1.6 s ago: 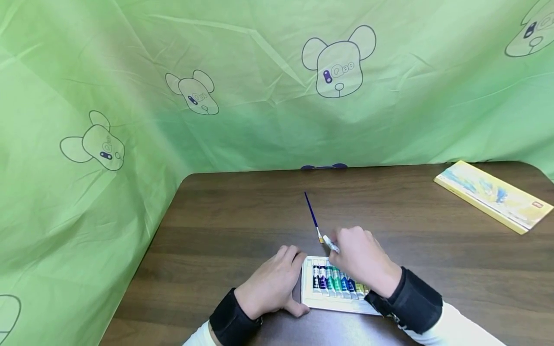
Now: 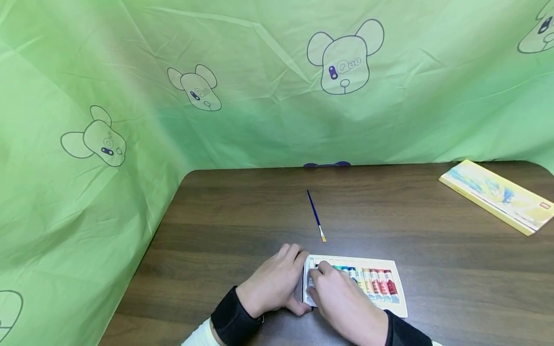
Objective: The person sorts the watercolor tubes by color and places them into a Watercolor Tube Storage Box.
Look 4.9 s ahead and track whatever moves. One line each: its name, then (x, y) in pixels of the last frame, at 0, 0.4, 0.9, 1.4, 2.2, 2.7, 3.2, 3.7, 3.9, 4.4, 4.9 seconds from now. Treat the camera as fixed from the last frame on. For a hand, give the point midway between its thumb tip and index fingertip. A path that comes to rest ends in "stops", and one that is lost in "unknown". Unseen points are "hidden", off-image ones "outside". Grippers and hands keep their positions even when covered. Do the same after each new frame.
blue paintbrush: (316, 215) (316, 215) (316, 215) (316, 215) (316, 215) (316, 215) (315, 210) (314, 211) (315, 212) (330, 222) (347, 256)
right hand: (316, 289) (317, 285) (317, 284) (316, 283) (326, 255) (326, 223) (324, 214) (324, 213) (325, 214) (338, 224) (358, 261)

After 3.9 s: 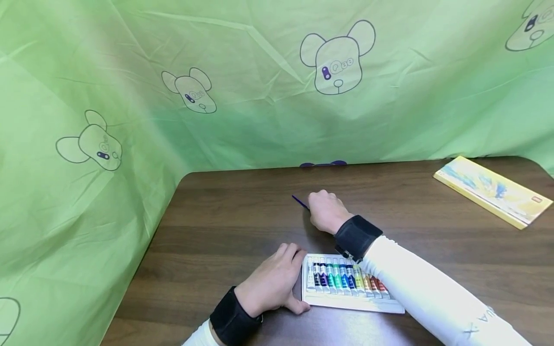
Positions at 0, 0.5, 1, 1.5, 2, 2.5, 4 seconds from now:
blue paintbrush: (312, 211) (327, 221) (344, 254) (348, 298) stops
right hand: (322, 213) (334, 222) (355, 259) (360, 303) (358, 307) (362, 306) (371, 314)

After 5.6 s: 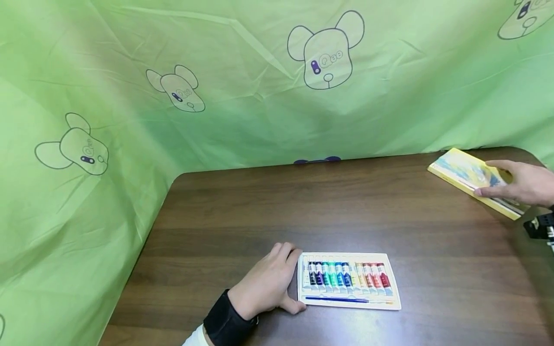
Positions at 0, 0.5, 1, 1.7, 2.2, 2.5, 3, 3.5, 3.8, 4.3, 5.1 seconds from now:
yellow paint box sleeve: (481, 183) (486, 193) (477, 207) (461, 220) (461, 220) (460, 228) (458, 247) (442, 263) stops
right hand: (494, 175) (494, 190) (485, 199) (470, 199) (468, 207) (477, 229) (463, 252) (442, 268) (438, 273) (436, 270) (421, 270)

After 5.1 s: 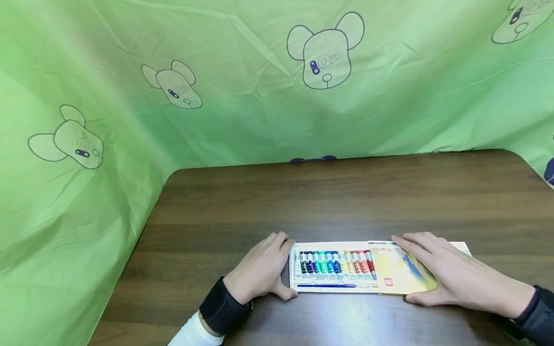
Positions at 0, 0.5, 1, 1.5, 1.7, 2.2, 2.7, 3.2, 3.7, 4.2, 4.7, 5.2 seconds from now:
white tray of paint tubes: (336, 267) (336, 267) (336, 267) (338, 265) (338, 266) (321, 266) (313, 266) (308, 266) stops
yellow paint box sleeve: (422, 267) (420, 267) (412, 265) (396, 264) (388, 264) (373, 263) (364, 263) stops
left hand: (301, 272) (301, 272) (303, 271) (304, 271) (304, 271) (309, 272) (311, 270) (304, 270) (308, 270) (310, 269) stops
right hand: (406, 272) (403, 272) (394, 273) (377, 270) (370, 270) (354, 269) (350, 270) (404, 270) stops

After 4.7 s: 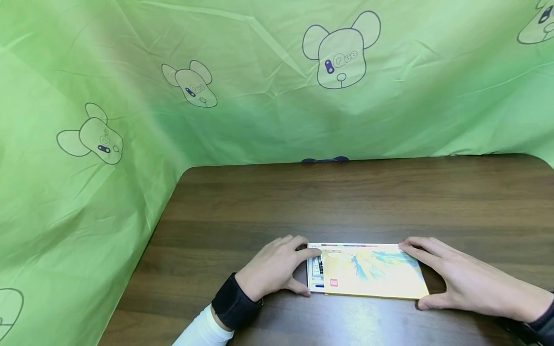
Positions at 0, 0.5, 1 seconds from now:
right hand: (416, 277) (414, 278) (404, 274)

